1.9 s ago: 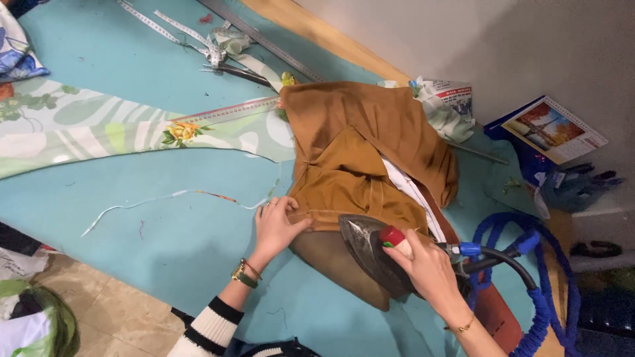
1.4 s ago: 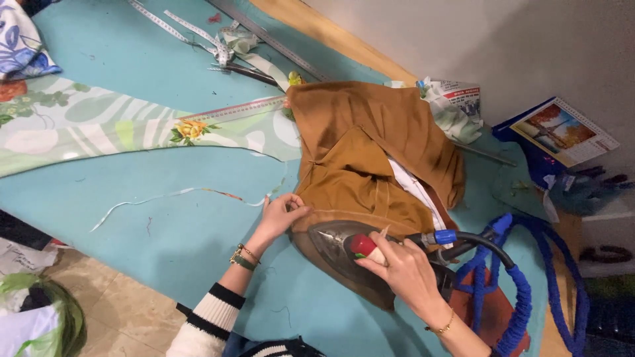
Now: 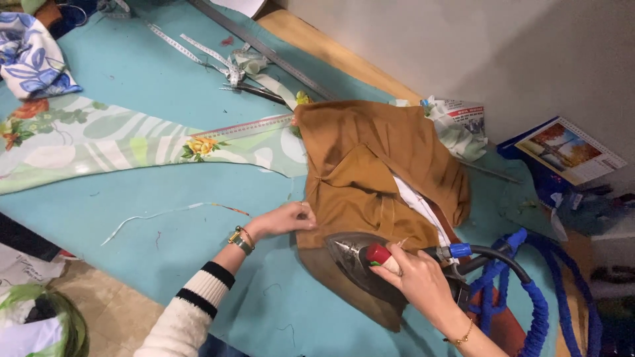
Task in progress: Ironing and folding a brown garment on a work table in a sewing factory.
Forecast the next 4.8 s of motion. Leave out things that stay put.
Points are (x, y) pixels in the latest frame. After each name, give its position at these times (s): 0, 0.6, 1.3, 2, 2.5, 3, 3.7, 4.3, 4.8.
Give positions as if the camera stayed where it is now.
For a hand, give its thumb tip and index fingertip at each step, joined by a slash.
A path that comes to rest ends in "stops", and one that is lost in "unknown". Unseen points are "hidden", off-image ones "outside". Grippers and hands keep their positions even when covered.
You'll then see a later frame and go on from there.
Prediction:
steam iron with red handle: (377, 266) (357, 259) (369, 267) (399, 268) (376, 257) (391, 270) outside outside (532, 351)
left hand: (315, 225)/(313, 228) (295, 213)/(301, 213) (281, 228)/(282, 217) (327, 268)/(324, 241) (301, 248)/(297, 225) (322, 272)/(310, 242) (363, 280)/(356, 242) (364, 267)/(359, 235) (345, 259)/(352, 231)
right hand: (375, 270)/(392, 252) (351, 263)/(368, 249) (352, 263)/(374, 255) (387, 258)/(406, 242) (350, 251)/(372, 242) (361, 256)/(383, 244) (470, 319)/(478, 328) (528, 344)/(540, 350) (509, 318)/(513, 320)

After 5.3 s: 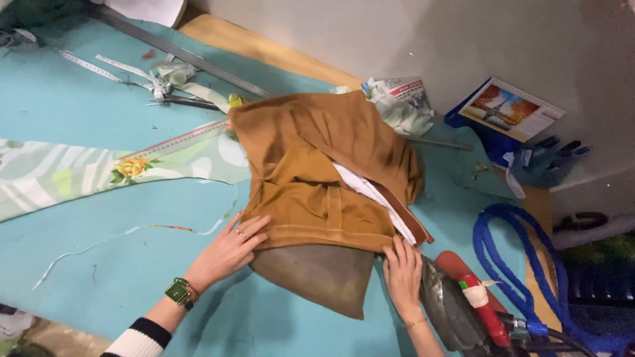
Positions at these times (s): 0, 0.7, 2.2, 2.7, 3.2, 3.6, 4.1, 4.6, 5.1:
brown pleated garment: (322, 174) (311, 162) (272, 186) (273, 184) (278, 188) (274, 186) (274, 186) (275, 187) (271, 179)
left hand: (250, 249)/(264, 237) (209, 190)/(218, 177) (218, 287)/(221, 252) (320, 297)/(323, 262) (331, 278)/(328, 246) (324, 275)/(330, 250) (326, 273)/(319, 258) (329, 270)/(328, 243) (323, 244)/(320, 228)
right hand: (391, 258)/(385, 248) (434, 210)/(431, 204) (381, 256)/(378, 247) (340, 208)/(348, 184) (384, 203)/(385, 195) (346, 263)/(349, 244) (334, 265)/(331, 248) (340, 268)/(335, 258) (344, 233)/(347, 232)

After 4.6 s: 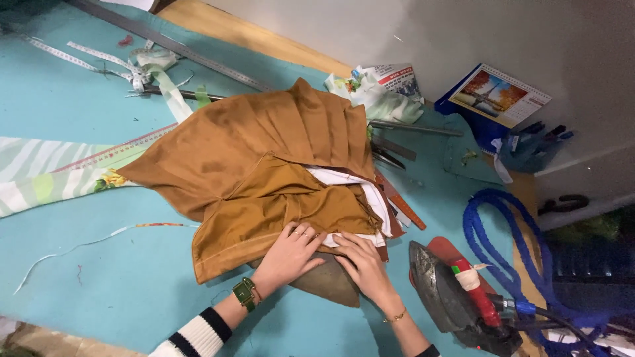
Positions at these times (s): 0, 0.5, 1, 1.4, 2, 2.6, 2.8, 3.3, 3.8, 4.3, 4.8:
steam iron with red handle: (455, 292) (455, 292) (455, 292) (455, 292) (455, 292) (455, 292) (455, 292) (455, 292) (457, 296) (420, 280) (378, 262)
left hand: (326, 261)/(324, 234) (318, 234)/(315, 219) (321, 236)/(328, 228) (320, 233)/(327, 216) (295, 270)/(295, 235) (326, 269)/(322, 233) (330, 271)/(327, 233) (330, 268)/(331, 234) (331, 267)/(331, 232) (331, 268)/(330, 232) (308, 262)/(298, 222)
right hand: (336, 258)/(332, 248) (340, 223)/(342, 222) (384, 225)/(385, 222) (320, 267)/(326, 232) (317, 261)/(321, 230) (318, 258)/(321, 231) (329, 257)/(337, 229) (370, 266)/(385, 239) (461, 281)/(461, 278) (422, 268)/(432, 255) (376, 256)/(397, 253)

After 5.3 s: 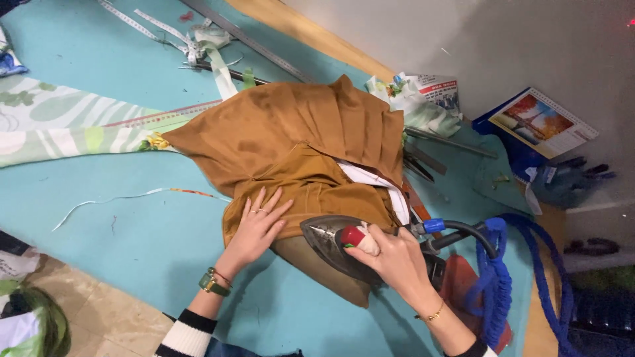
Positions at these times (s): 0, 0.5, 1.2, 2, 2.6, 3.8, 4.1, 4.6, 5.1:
steam iron with red handle: (355, 248) (327, 238) (306, 236) (309, 238) (310, 235) (319, 219) (315, 223) (311, 233) (314, 237)
left hand: (283, 221)/(292, 201) (258, 204)/(270, 192) (199, 223)/(204, 212) (183, 237)/(187, 229) (236, 242)/(232, 223) (329, 133)/(328, 118) (277, 118)/(281, 113) (179, 78)/(146, 34) outside
right hand: (350, 250)/(369, 229) (320, 239)/(342, 224) (304, 241)/(326, 216) (318, 241)/(333, 206) (299, 240)/(323, 208) (299, 240)/(335, 228) (297, 240)/(334, 227) (301, 238)/(327, 215) (303, 238)/(326, 210)

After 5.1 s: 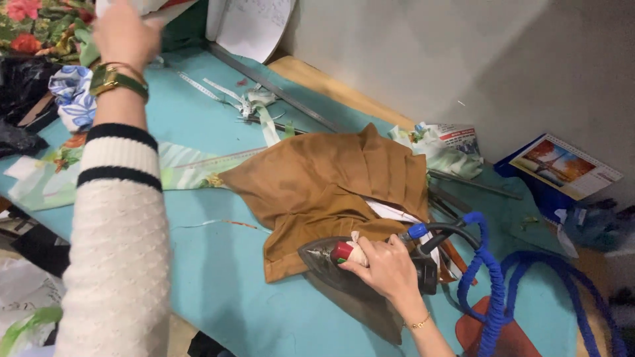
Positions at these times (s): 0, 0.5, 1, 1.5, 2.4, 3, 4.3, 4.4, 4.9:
steam iron with red handle: (351, 262) (353, 248) (369, 248) (340, 238) (353, 235) (350, 239) (395, 315) (420, 340) outside
left hand: (161, 18)/(135, 14) (299, 214)/(302, 197) (317, 290)/(311, 259) (278, 260)/(279, 245) (259, 254)/(257, 243) (276, 256)/(278, 241) (317, 256)/(321, 235) (321, 261)/(327, 239) (335, 286)/(342, 255)
right hand: (340, 264)/(360, 240) (339, 265)/(358, 247) (371, 265)/(384, 239) (335, 269)/(353, 240) (355, 265)/(373, 244) (344, 274)/(357, 248) (381, 335)/(391, 298) outside/(418, 320) outside

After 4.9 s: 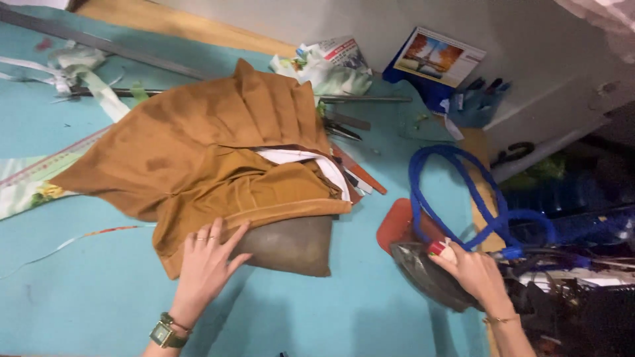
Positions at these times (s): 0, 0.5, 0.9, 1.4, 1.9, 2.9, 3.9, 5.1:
steam iron with red handle: (442, 273) (421, 251) (402, 244) stops
brown pleated garment: (218, 159) (218, 159) (219, 161) (233, 115) (207, 152) (211, 172) stops
left hand: (250, 255)/(246, 222) (231, 249)/(234, 219) (194, 253)/(221, 226) (131, 121)/(137, 124) (159, 242)/(179, 214) (294, 243)/(289, 210) (302, 213)/(316, 201) (290, 199)/(289, 183)
right hand: (439, 266)/(448, 240) (416, 240)/(437, 230) (335, 218)/(343, 198) (317, 93)/(328, 102) (316, 175)/(316, 159) (321, 207)/(329, 210) (418, 230)/(436, 213) (319, 194)/(323, 198)

